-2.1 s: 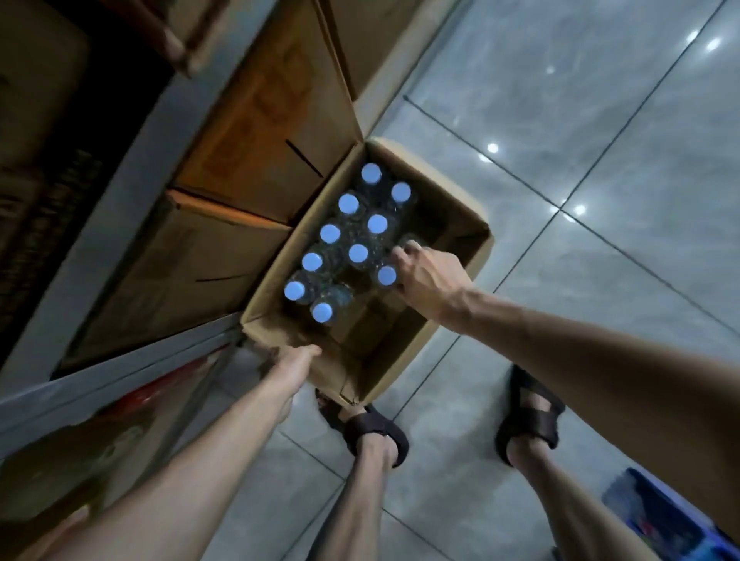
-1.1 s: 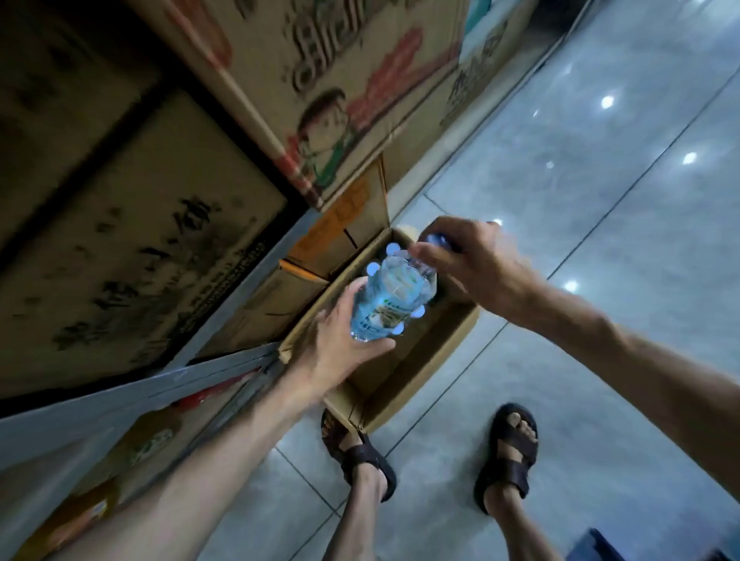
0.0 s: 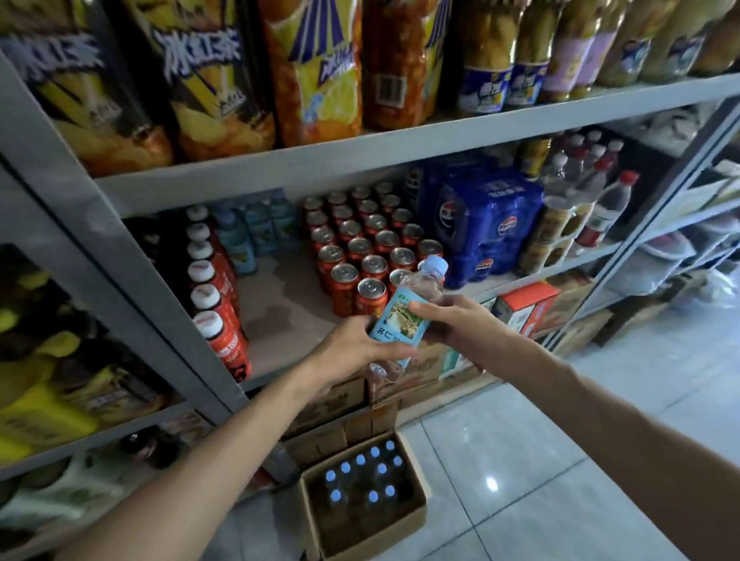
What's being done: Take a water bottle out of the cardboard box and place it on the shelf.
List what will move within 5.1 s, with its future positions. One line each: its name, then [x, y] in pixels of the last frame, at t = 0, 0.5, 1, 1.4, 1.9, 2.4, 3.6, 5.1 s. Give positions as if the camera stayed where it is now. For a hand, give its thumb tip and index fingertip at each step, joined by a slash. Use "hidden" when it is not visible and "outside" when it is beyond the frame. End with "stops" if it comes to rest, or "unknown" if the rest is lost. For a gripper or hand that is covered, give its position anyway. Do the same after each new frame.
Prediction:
blue-capped water bottle: [406, 318] [334, 272] [269, 239] [263, 239] [262, 240] [261, 236] hidden hidden
blue-capped water bottle: [338, 499] [338, 499] [338, 499] [338, 499] [338, 499] [338, 499] [338, 499] [352, 495]
left hand: [415, 355]/[407, 338] [342, 299]/[311, 279] [319, 342]/[277, 312] [317, 355]/[281, 323] [318, 355]/[275, 311] [318, 352]/[274, 309] [364, 430]/[361, 434] [341, 502]/[340, 486]
right hand: [409, 310]/[403, 312] [329, 270]/[327, 264] [262, 253]/[264, 225] [259, 258]/[260, 225] [259, 258]/[265, 232] [261, 252]/[266, 227] [409, 421]/[409, 424] [354, 482]/[360, 478]

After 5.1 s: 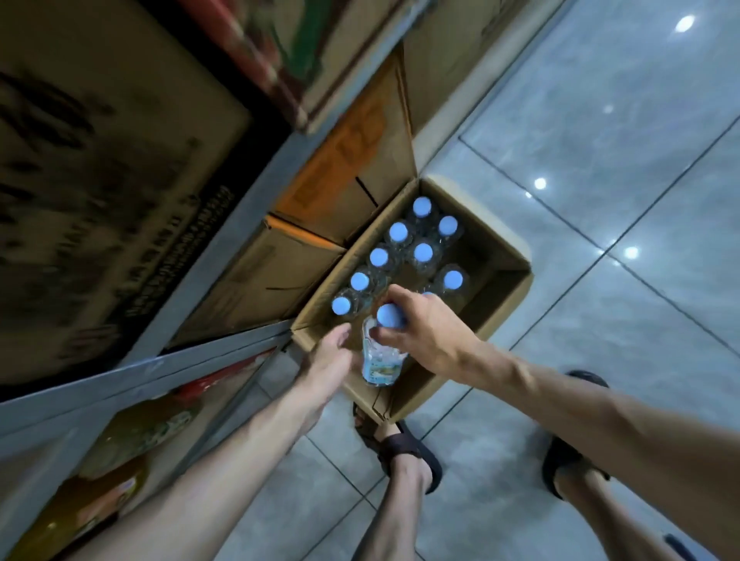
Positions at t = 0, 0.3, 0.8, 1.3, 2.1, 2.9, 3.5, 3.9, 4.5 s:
blue-capped water bottle: [384, 346] [511, 220] hidden hidden hidden hidden hidden hidden hidden
left hand: [368, 362]/[357, 326] [525, 423]/[412, 297] unknown

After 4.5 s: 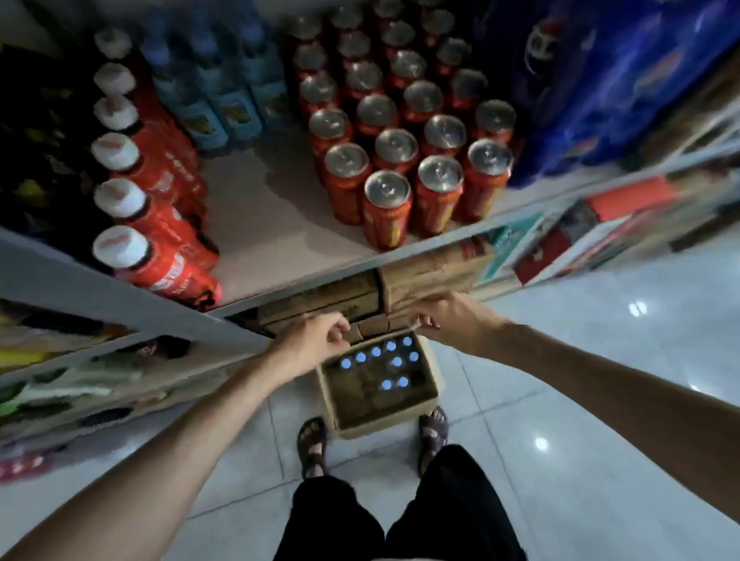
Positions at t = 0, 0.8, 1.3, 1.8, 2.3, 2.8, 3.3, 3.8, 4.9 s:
blue-capped water bottle: [348, 368] [348, 368] [346, 367] [377, 378] [423, 379] [304, 261] [276, 159] [225, 129] [193, 126]
left hand: [350, 347]/[350, 334] [334, 392]/[320, 374] [317, 386]/[315, 358] [366, 398]/[366, 372] [392, 431]/[420, 395] [306, 331]/[297, 273] [304, 254]/[270, 209] [300, 282]/[268, 230] [297, 283]/[268, 222]
right hand: [416, 326]/[411, 318] [369, 382]/[363, 367] [342, 372]/[340, 369] [393, 371]/[397, 366] [470, 346]/[464, 320] [288, 244]/[305, 225] [262, 176]/[274, 133] [225, 155]/[225, 113] [205, 153]/[208, 118]

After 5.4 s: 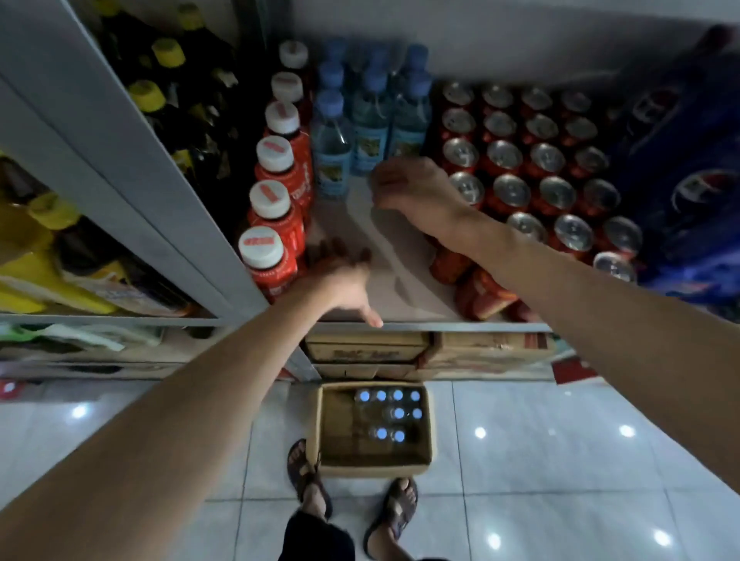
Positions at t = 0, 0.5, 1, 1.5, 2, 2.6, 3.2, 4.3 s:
blue-capped water bottle: [379, 434] [379, 434] [379, 434] [378, 434] [379, 441] [471, 494] [481, 368] [375, 156]
left hand: [381, 327]/[363, 251] [408, 373]/[429, 355] [351, 434]/[338, 409] [325, 429]/[311, 405] [364, 454]/[368, 412] [454, 555]/[454, 481] [463, 412]/[472, 378] [386, 319]/[368, 242]
right hand: [375, 201]/[377, 180] [423, 434]/[420, 429] [388, 458]/[387, 462] [378, 434]/[384, 428] [396, 438]/[400, 437] [520, 501]/[515, 468] [498, 361]/[509, 326] [368, 176]/[377, 145]

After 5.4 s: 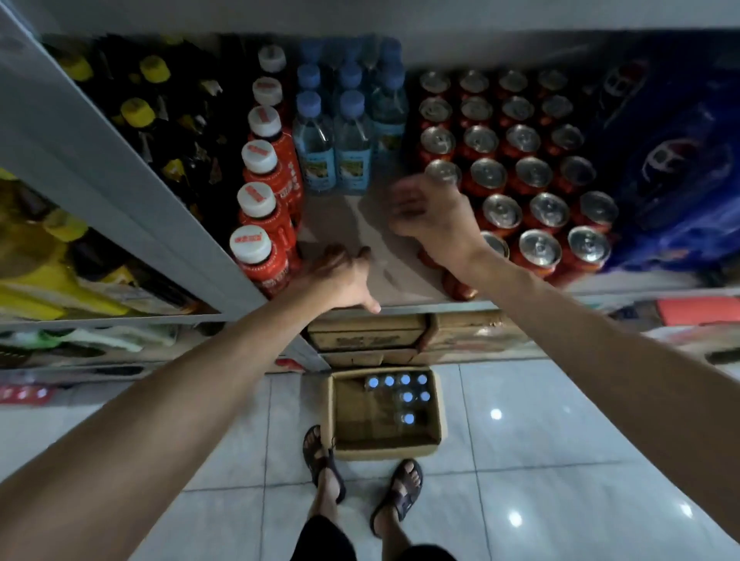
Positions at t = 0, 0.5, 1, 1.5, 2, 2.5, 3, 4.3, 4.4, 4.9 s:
blue-capped water bottle: [406, 400] [406, 400] [406, 400] [407, 395] [417, 406] [507, 439] [494, 359] [392, 146] stops
left hand: [383, 312]/[369, 256] [403, 406]/[402, 396] [359, 403]/[368, 374] [350, 415]/[363, 376] [396, 423]/[405, 389] [486, 479]/[490, 438] [469, 426]/[497, 391] [382, 310]/[357, 257] [382, 310]/[357, 255] [381, 311]/[352, 248]
right hand: [393, 228]/[396, 193] [446, 415]/[440, 409] [398, 419]/[409, 408] [407, 398]/[410, 387] [430, 404]/[435, 396] [545, 410]/[554, 406] [487, 400]/[485, 369] [382, 169]/[394, 123] [383, 168]/[392, 119] [386, 159]/[401, 104]

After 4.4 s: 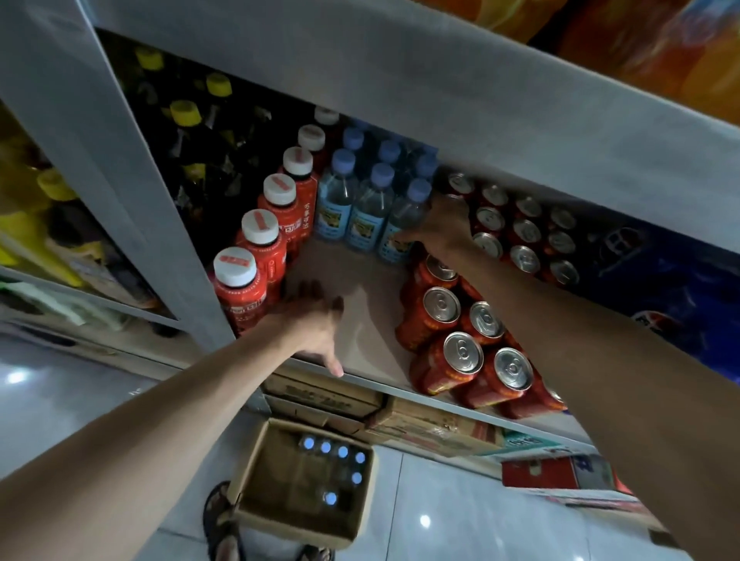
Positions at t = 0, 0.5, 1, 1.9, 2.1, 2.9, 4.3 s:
blue-capped water bottle: [330, 500] [330, 500] [330, 500] [330, 500] [330, 500] [332, 494] [395, 443]
left hand: [342, 376]/[338, 311] [340, 377]/[336, 302] [341, 376]/[330, 315] [308, 465]/[314, 442] [292, 475]/[298, 450] [263, 464]/[252, 444] [371, 479]/[398, 448]
right hand: [391, 241]/[414, 202] [397, 234]/[426, 193] [402, 240]/[434, 194] [376, 508]/[377, 502] [346, 516]/[348, 514] [329, 495]/[332, 491] [398, 452]/[417, 415]

